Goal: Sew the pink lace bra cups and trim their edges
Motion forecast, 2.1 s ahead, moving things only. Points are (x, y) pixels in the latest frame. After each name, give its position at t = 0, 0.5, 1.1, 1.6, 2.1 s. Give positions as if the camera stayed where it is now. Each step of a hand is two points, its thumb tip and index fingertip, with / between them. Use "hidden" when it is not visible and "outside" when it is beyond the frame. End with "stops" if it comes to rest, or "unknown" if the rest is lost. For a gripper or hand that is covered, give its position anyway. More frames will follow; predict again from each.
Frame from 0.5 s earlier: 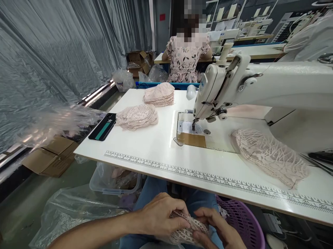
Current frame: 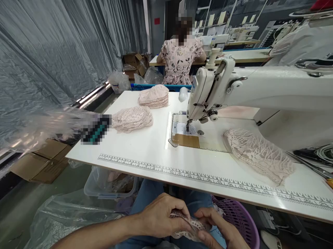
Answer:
pink lace bra cup: (186, 227) (182, 234) (186, 232) (186, 235) (169, 208)
left hand: (192, 228)/(191, 225) (186, 242)/(188, 230) (187, 234)/(188, 228) (188, 237)/(187, 227) (175, 184)/(176, 186)

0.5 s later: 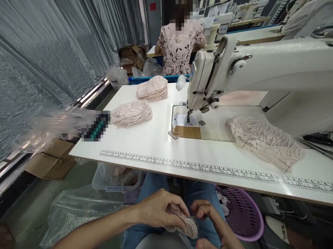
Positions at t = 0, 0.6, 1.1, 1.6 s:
pink lace bra cup: (185, 223) (188, 220) (188, 223) (169, 199)
left hand: (188, 230)/(190, 218) (189, 223)/(190, 217) (190, 226)/(190, 216) (175, 175)/(177, 177)
right hand: (198, 236)/(197, 215) (191, 218)/(201, 230) (190, 217)/(201, 230) (175, 172)/(187, 186)

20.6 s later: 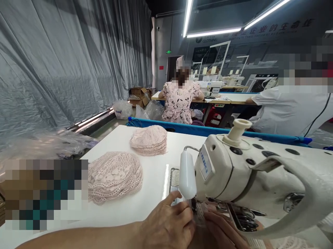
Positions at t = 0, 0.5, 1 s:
pink lace bra cup: (201, 225) (207, 223) outside
left hand: (195, 222)/(191, 226) outside outside/(166, 235)

